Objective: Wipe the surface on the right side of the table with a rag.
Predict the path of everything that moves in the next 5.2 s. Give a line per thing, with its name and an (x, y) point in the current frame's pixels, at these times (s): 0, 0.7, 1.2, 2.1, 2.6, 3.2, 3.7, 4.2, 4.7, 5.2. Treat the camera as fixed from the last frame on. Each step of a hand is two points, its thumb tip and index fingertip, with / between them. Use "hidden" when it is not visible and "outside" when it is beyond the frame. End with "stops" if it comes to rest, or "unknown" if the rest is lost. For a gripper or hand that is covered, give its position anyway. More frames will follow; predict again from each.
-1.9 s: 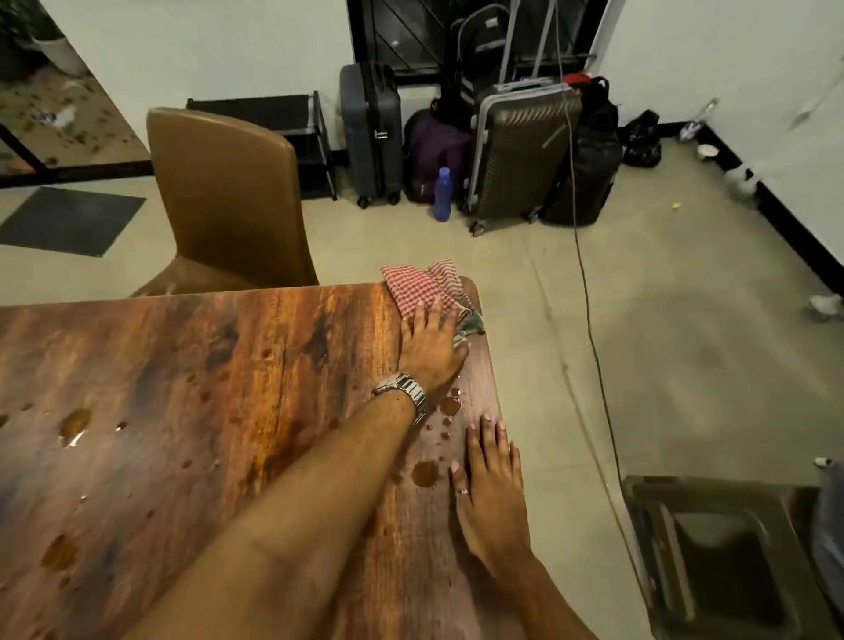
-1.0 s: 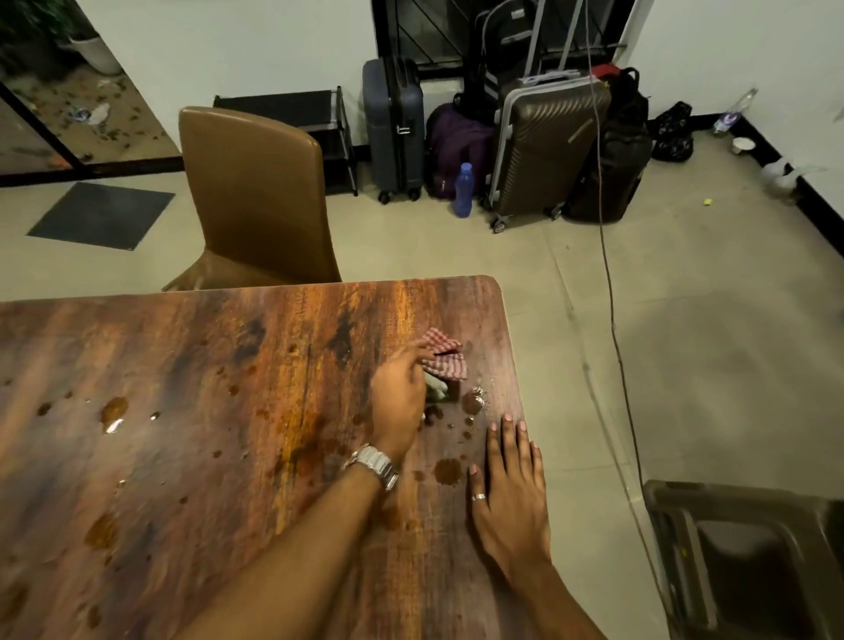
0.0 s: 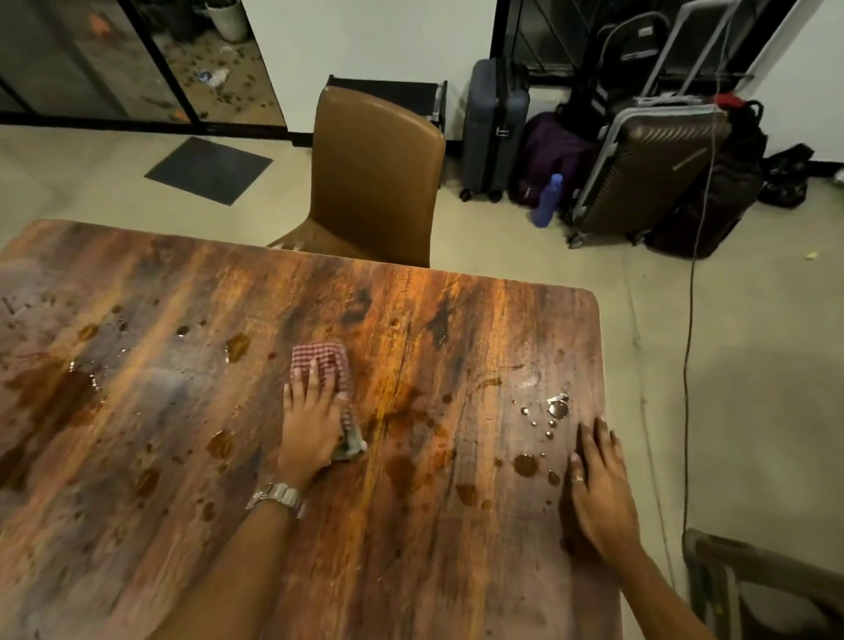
red and white checkered rag: (324, 393) (576, 390) (301, 354) (583, 331) (452, 285) (418, 277) (591, 389) (467, 466) (194, 486) (455, 520)
left hand: (342, 391)/(337, 372) (599, 413)/(591, 378) (311, 361)/(304, 334) (612, 355)/(601, 322) (463, 284)/(454, 260) (438, 276)/(426, 251) (623, 425)/(621, 385) (477, 485)/(471, 438) (205, 497)/(194, 457) (476, 544)/(466, 488)
right hand: (577, 453)/(591, 420) (609, 457)/(620, 428) (566, 455)/(584, 425) (575, 460)/(598, 422) (572, 461)/(590, 426) (575, 458)/(601, 420) (658, 493)/(693, 465) (538, 515)/(549, 468) (545, 524)/(559, 482) (642, 576)/(640, 528)

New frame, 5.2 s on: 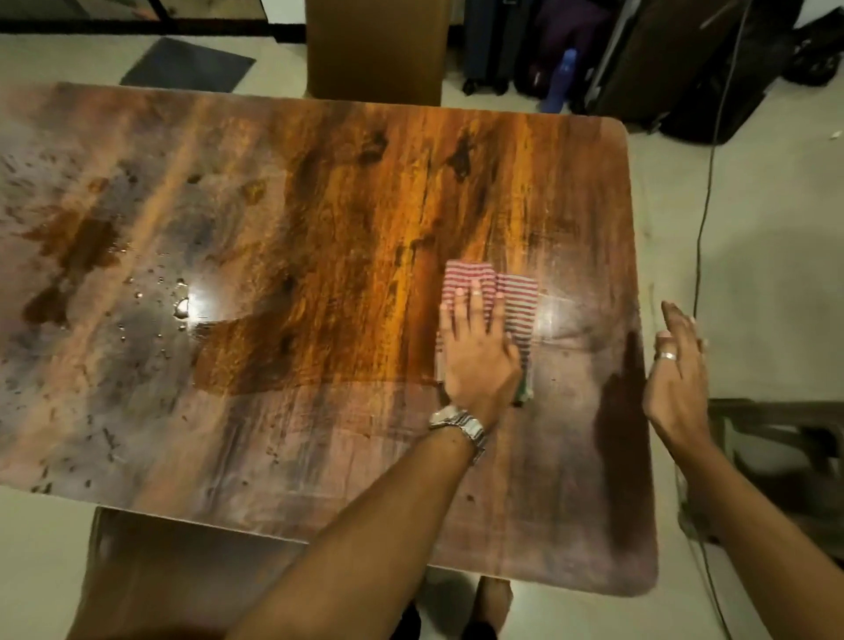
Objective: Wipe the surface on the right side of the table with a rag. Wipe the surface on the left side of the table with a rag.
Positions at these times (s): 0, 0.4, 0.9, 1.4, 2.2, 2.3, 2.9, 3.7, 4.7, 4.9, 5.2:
red and white checkered rag: (487, 321) (451, 347) (402, 382) (260, 420) (598, 514) (580, 516) (258, 473) (254, 373) (607, 293) (603, 271) (504, 273)
right hand: (671, 335)/(668, 305) (650, 340)/(644, 309) (611, 358)/(608, 325) (546, 424)/(545, 382) (634, 494)/(616, 435) (614, 494)/(595, 435) (528, 488)/(539, 441) (497, 462)/(510, 423) (590, 451)/(628, 412) (580, 456)/(607, 413) (575, 453)/(604, 413)

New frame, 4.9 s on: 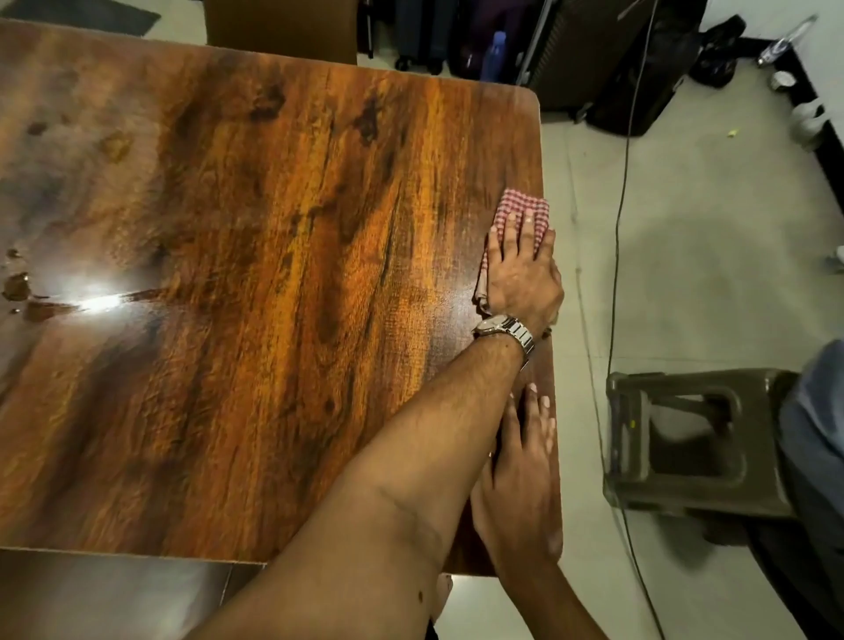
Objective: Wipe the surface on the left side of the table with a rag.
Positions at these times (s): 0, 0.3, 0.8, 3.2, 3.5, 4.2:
red and white checkered rag: (514, 244) (413, 246) (236, 418) hidden hidden (186, 456)
left hand: (551, 267)/(543, 231) (431, 252)/(421, 217) (252, 429)/(254, 376) unknown
right hand: (486, 435)/(514, 390) (480, 432)/(510, 389) (367, 487)/(410, 440) unknown

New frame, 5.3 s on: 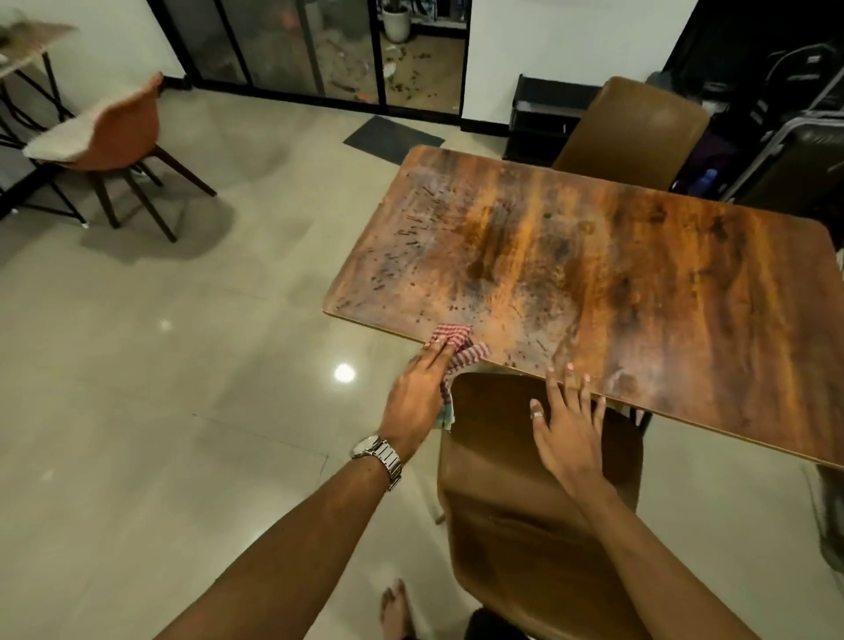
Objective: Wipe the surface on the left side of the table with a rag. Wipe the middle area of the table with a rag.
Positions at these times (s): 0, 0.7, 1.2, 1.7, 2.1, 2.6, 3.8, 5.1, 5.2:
red and white checkered rag: (454, 363) (383, 270) (400, 208) (409, 195) (488, 232) (498, 207) (528, 202) (427, 163) (450, 167)
left hand: (435, 383)/(445, 331) (372, 294)/(381, 251) (381, 218)/(398, 186) (399, 203)/(405, 178) (500, 239)/(496, 226) (507, 211)/(506, 201) (535, 210)/(538, 199) (440, 168)/(433, 157) (462, 171)/(458, 159)
right hand: (536, 400)/(553, 369) (471, 320)/(492, 294) (465, 242)/(485, 228) (485, 228)/(502, 217) (528, 259)/(542, 255) (510, 240)/(519, 231) (534, 231)/(542, 215) (496, 215)/(510, 209) (510, 216)/(524, 210)

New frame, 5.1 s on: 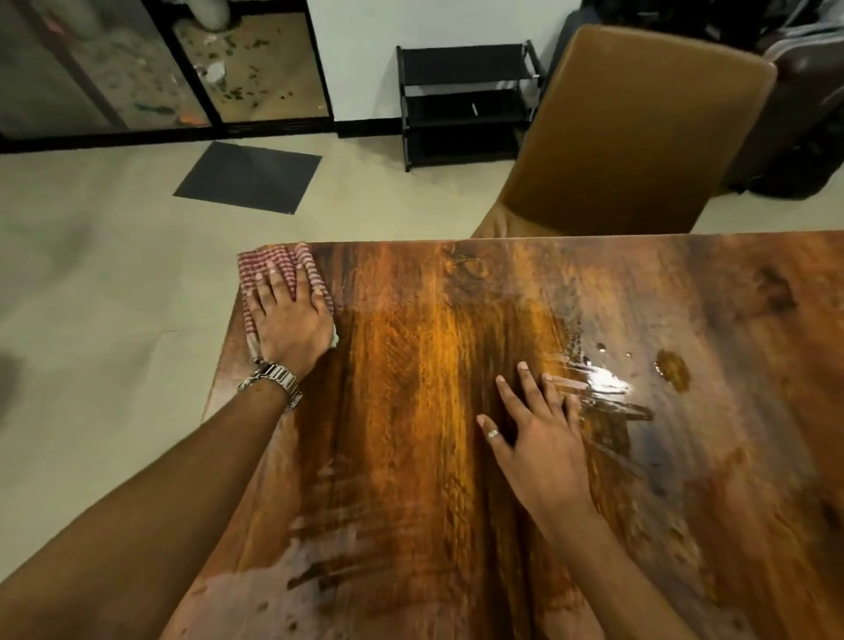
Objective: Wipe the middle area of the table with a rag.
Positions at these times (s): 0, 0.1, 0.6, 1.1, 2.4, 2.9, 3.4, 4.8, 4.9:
red and white checkered rag: (285, 290) (339, 287) (698, 314) (683, 358) (519, 255) (722, 254) (753, 268) (415, 396) (330, 404)
left hand: (317, 296)/(296, 270) (367, 292)/(349, 262) (738, 345)/(719, 306) (705, 393)/(699, 355) (548, 258)/(537, 227) (757, 265)/(742, 230) (784, 290)/(781, 257) (439, 417)/(434, 376) (356, 421)/(352, 378)
right hand: (483, 413)/(501, 372) (514, 405)/(532, 366) (712, 472)/(747, 432) (680, 485)/(702, 441) (557, 392)/(572, 358) (692, 419)/(711, 381) (667, 419)/(708, 378) (612, 543)/(605, 495) (587, 537)/(587, 490)

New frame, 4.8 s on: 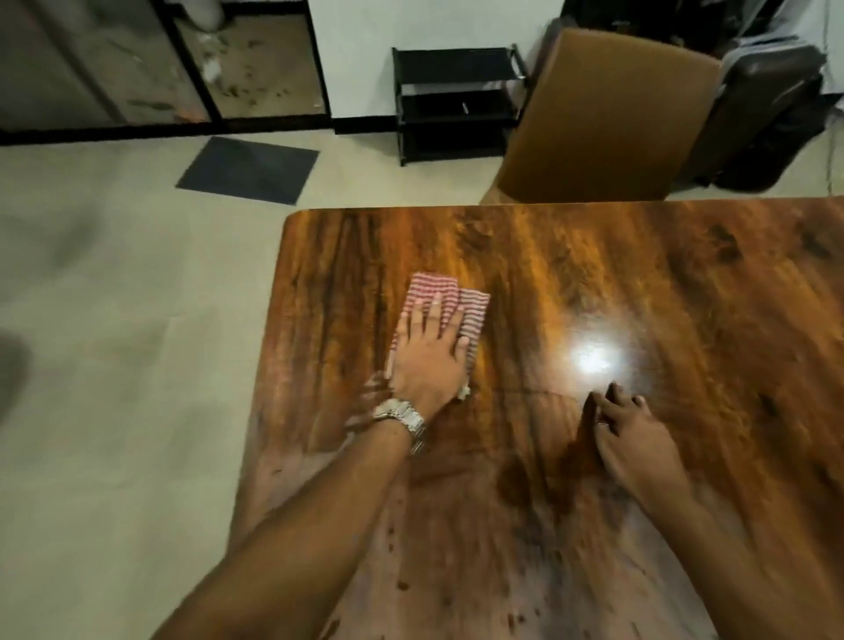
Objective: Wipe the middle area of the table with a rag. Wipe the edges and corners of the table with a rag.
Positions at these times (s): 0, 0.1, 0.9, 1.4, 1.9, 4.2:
red and white checkered rag: (439, 325) (370, 332) (403, 422) (738, 439) (676, 496) outside
left hand: (461, 339)/(454, 310) (393, 343)/(386, 312) (443, 432)/(419, 392) (774, 482)/(765, 428) (715, 550)/(699, 488) outside
right hand: (600, 424)/(594, 395) (581, 422)/(579, 392) (681, 437)/(662, 406) (801, 476)/(777, 446) (733, 557)/(715, 509) outside/(835, 562)

